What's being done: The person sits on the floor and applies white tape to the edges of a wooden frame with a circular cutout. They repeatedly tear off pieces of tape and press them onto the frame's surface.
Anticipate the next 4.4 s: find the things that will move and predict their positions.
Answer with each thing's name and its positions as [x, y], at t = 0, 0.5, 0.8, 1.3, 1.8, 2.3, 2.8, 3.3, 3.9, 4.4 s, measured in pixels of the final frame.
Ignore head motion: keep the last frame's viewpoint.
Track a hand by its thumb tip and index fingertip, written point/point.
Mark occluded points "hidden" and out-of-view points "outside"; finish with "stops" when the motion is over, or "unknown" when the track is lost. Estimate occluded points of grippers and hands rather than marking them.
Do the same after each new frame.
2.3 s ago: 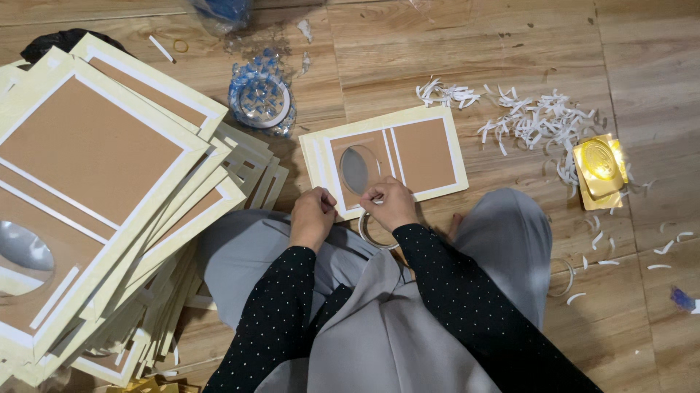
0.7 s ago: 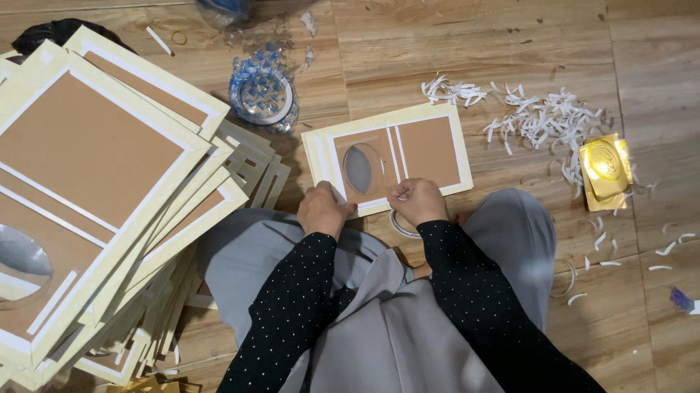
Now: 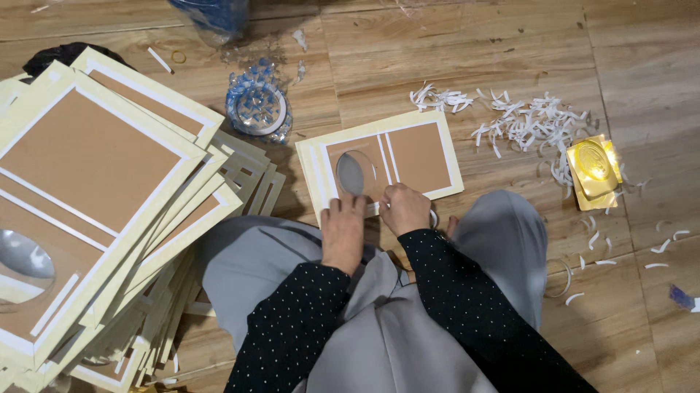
white tape roll: [427, 219] [425, 208] [405, 225] [406, 235] [426, 233] [433, 237] stops
left hand: [358, 216]/[360, 201] [363, 226]/[369, 210] [362, 223]/[375, 204] [375, 229]/[362, 203] [348, 237]/[355, 251] [350, 241]/[355, 252] [389, 237]/[365, 193] [403, 254]/[391, 206] [397, 248]/[384, 203] [368, 222]/[365, 225]
right hand: [384, 204]/[386, 205] [382, 204]/[381, 205] [402, 192]/[405, 191] [416, 198]/[433, 179] [484, 197]/[474, 201] [483, 201]/[474, 204] [546, 167]/[487, 154] [483, 176]/[414, 172] [458, 184]/[383, 193] [448, 201]/[452, 192]

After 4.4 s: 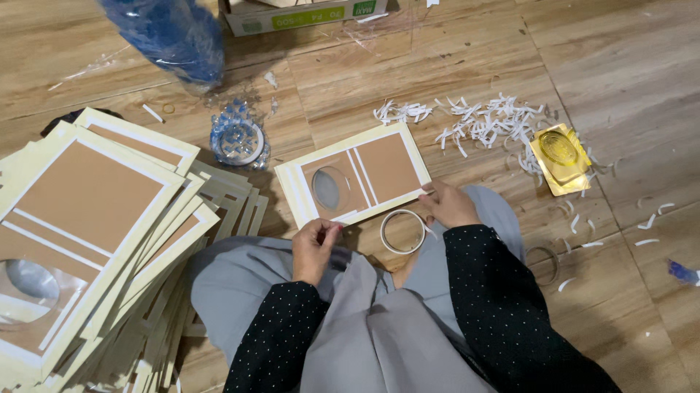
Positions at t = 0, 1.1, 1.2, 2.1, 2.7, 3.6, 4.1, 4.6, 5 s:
white tape roll: [402, 231] [365, 240] [363, 235] [333, 184] [331, 183] [357, 177] [356, 178] [374, 177] [425, 236]
left hand: [342, 226]/[339, 230] [354, 225]/[361, 230] [353, 224]/[361, 228] [293, 175]/[292, 171] [303, 166]/[291, 170] [307, 170]/[292, 172] [320, 171]/[326, 153] [325, 179]/[328, 155] [317, 196]/[294, 164]
right hand: [417, 200]/[421, 192] [369, 205]/[360, 207] [363, 210]/[358, 207] [315, 165]/[316, 161] [313, 164]/[314, 160] [336, 157]/[340, 156] [336, 158]/[341, 156] [349, 143]/[359, 143] [387, 200]/[423, 174]

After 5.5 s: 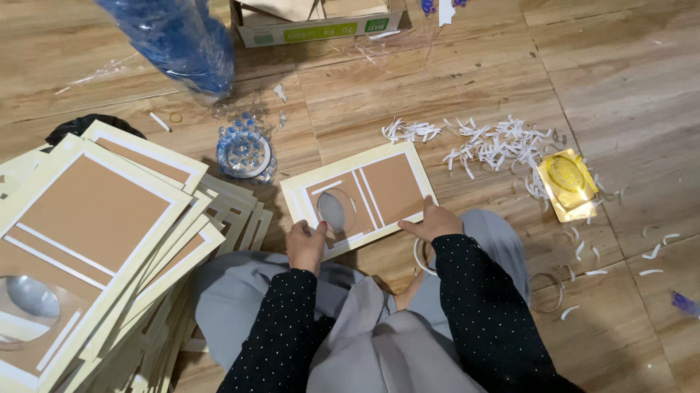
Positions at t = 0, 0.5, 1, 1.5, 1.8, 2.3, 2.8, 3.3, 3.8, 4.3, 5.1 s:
white tape roll: [433, 253] [421, 243] [369, 261] [396, 244] [373, 249] [353, 255] [352, 253] [358, 252] [365, 251] [372, 250] [378, 252]
cream and brown frame with oval cutout: [362, 200] [248, 157] [81, 225] stops
left hand: [323, 223]/[306, 223] [160, 195]/[163, 195] [275, 254]/[261, 226] [316, 245]/[297, 226] [320, 243]/[303, 235] [315, 245]/[303, 234] [322, 239]/[303, 232] [324, 237]/[302, 231] [324, 238]/[303, 231] [323, 236]/[302, 232] [342, 246]/[348, 225]
right hand: [397, 222]/[430, 198] [413, 206]/[417, 209] [350, 238]/[354, 237] [388, 216]/[388, 217] [364, 230]/[363, 228] [336, 238]/[338, 239] [335, 237]/[337, 237] [332, 237]/[337, 236] [335, 239]/[340, 216] [357, 232]/[360, 228] [357, 227]/[361, 229]

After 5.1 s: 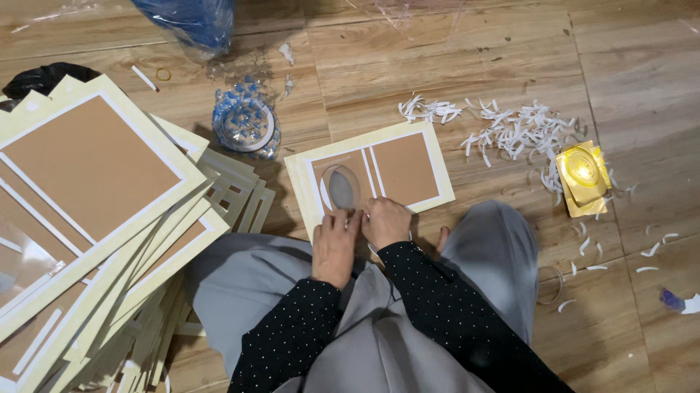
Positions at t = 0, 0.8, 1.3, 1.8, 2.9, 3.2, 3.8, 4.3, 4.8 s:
white tape roll: [388, 242] [407, 246] [355, 194] [349, 187] [352, 182] [351, 181] [349, 179] [370, 172] [375, 180]
left hand: [351, 235]/[359, 214] [349, 239]/[355, 210] [300, 178]/[297, 168] [303, 172]/[300, 165] [303, 172]/[300, 165] [302, 173]/[300, 166] [313, 174]/[300, 167] [316, 171]/[300, 166] [316, 170]/[302, 167]
right hand: [367, 215]/[371, 217] [376, 196]/[394, 185] [335, 169]/[339, 170] [330, 166]/[332, 167] [330, 166]/[331, 167] [328, 164]/[330, 166] [329, 161]/[329, 165] [331, 160]/[332, 154] [353, 161]/[356, 156]

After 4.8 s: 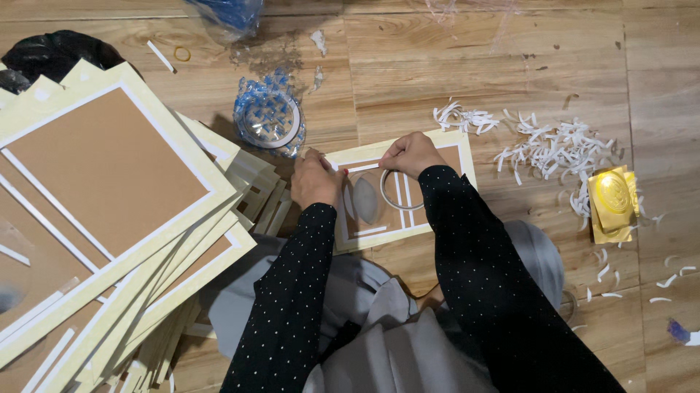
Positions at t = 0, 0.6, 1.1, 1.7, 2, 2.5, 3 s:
white tape roll: [402, 189] [406, 189] [402, 200] [403, 193] [402, 188] [440, 192] [478, 266]
left hand: [342, 173]/[327, 170] [339, 172]/[326, 168] [340, 173]/[326, 169] [341, 173]/[327, 168] [346, 178]/[350, 163] [362, 185]/[377, 164] [340, 219]/[321, 202]
right hand: [382, 167]/[384, 161] [386, 164]/[386, 160] [387, 171]/[391, 168] [387, 167]/[387, 163] [383, 165]/[385, 161] [417, 145]/[434, 138] [461, 223]/[476, 217]

